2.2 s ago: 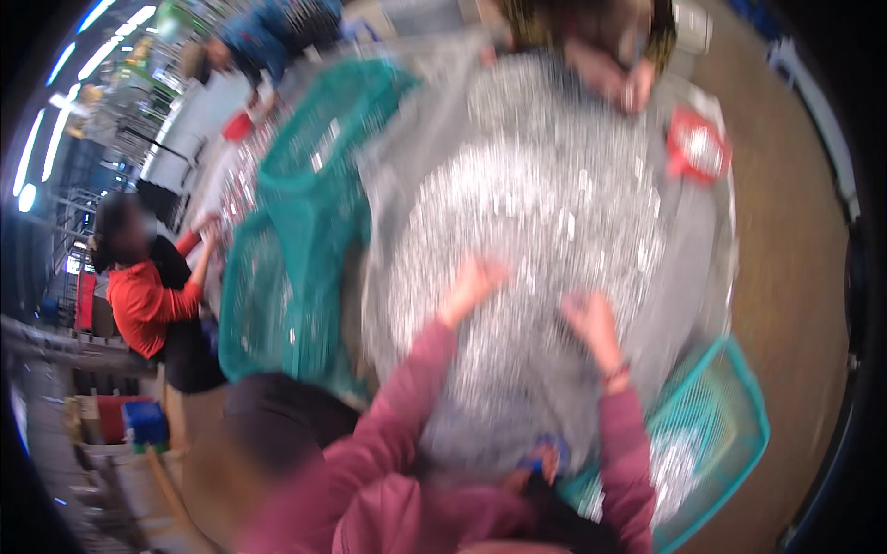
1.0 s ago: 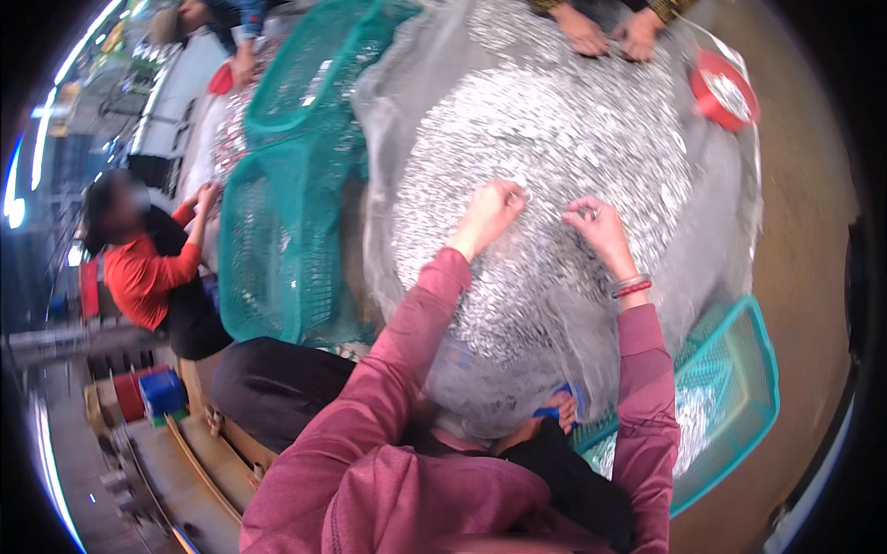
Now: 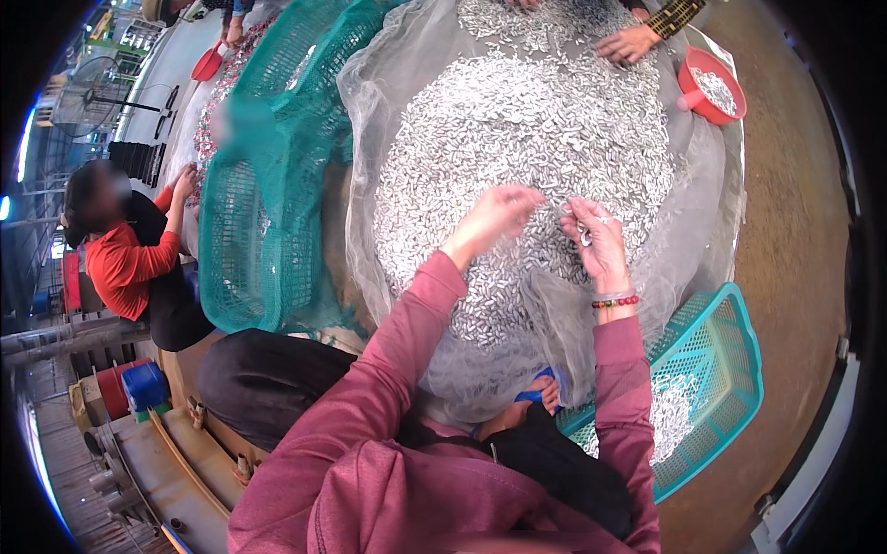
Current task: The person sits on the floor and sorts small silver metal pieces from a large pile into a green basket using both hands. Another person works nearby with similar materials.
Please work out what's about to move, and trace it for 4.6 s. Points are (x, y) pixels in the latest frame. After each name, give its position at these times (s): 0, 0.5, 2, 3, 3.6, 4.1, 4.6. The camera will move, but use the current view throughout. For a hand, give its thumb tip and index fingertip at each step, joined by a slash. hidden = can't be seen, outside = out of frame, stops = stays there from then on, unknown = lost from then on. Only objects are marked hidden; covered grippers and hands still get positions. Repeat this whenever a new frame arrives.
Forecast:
handful of silver metal hooks: (585, 234) hidden hidden (651, 276) hidden hidden (621, 253)
handful of silver metal hooks: hidden hidden hidden hidden (481, 169) (494, 182) (506, 197)
left hand: (533, 202)/(540, 204) (576, 213)/(573, 210) (573, 239)/(573, 241) (594, 204)/(592, 203) (488, 152)/(498, 152) (525, 173)/(523, 173) (520, 173)/(526, 188)
right hand: (582, 208)/(577, 203) (586, 200)/(576, 203) (606, 221)/(596, 233) (656, 244)/(644, 239) (561, 226)/(563, 220) (590, 225)/(590, 221) (637, 226)/(625, 235)

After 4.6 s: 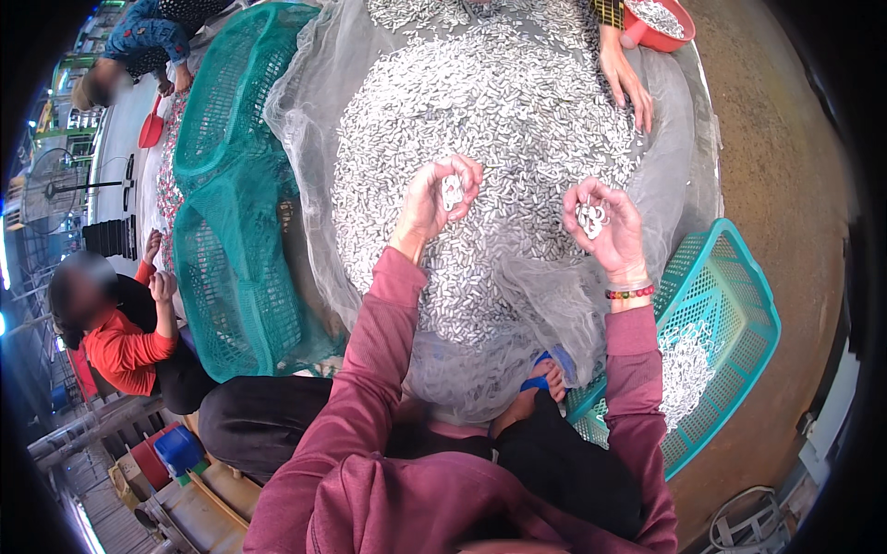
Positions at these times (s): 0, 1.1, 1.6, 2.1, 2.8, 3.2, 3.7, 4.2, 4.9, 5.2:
handful of silver metal hooks: (590, 219) (610, 209) (615, 220) (620, 231) (595, 222) (581, 217) (722, 328) hidden hidden hidden
handful of silver metal hooks: (452, 191) (424, 179) (438, 176) (451, 173) (440, 163) hidden hidden hidden hidden hidden
left hand: (460, 162)/(471, 176) (423, 152)/(425, 164) (472, 172)/(463, 169) (466, 145)/(465, 160) (475, 170)/(471, 165) (494, 143)/(504, 151) (489, 164)/(493, 152) (601, 188)/(599, 167) (441, 227)/(455, 224) (414, 212)/(438, 206)
right hand: (601, 185)/(590, 199) (625, 175)/(608, 193) (515, 188)/(522, 185) (624, 196)/(610, 201) (546, 178)/(556, 186) (591, 198)/(582, 194) (741, 293)/(730, 310) (721, 285)/(730, 260) (560, 252)/(548, 238) (536, 187)/(527, 164)

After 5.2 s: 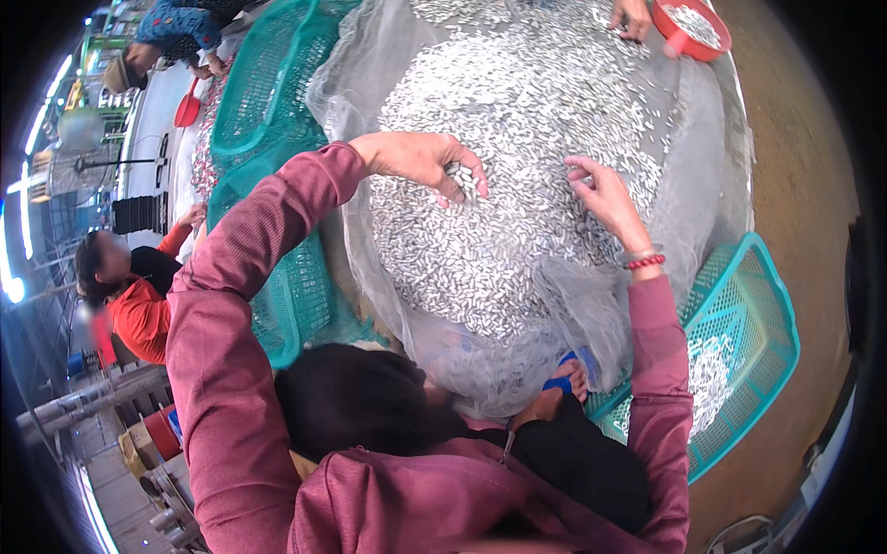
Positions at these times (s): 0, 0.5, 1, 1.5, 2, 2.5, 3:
small bunch of silver metal hooks: hidden hidden (553, 200) (564, 198) (574, 196) hidden hidden
tangled silver metal hooks: hidden hidden hidden hidden hidden (459, 171) (525, 196)
left hand: (453, 202)/(477, 198) (439, 178)/(458, 167) (498, 171)/(497, 169) (441, 168)/(440, 164) (439, 200)/(430, 198) (461, 157)/(478, 167) (507, 196)/(514, 201)
right hand: (573, 187)/(565, 163) (515, 233)/(522, 226) (552, 167)/(558, 186) (531, 191)/(545, 186) (554, 178)/(559, 184) (532, 192)/(538, 197) (528, 177)/(525, 175)

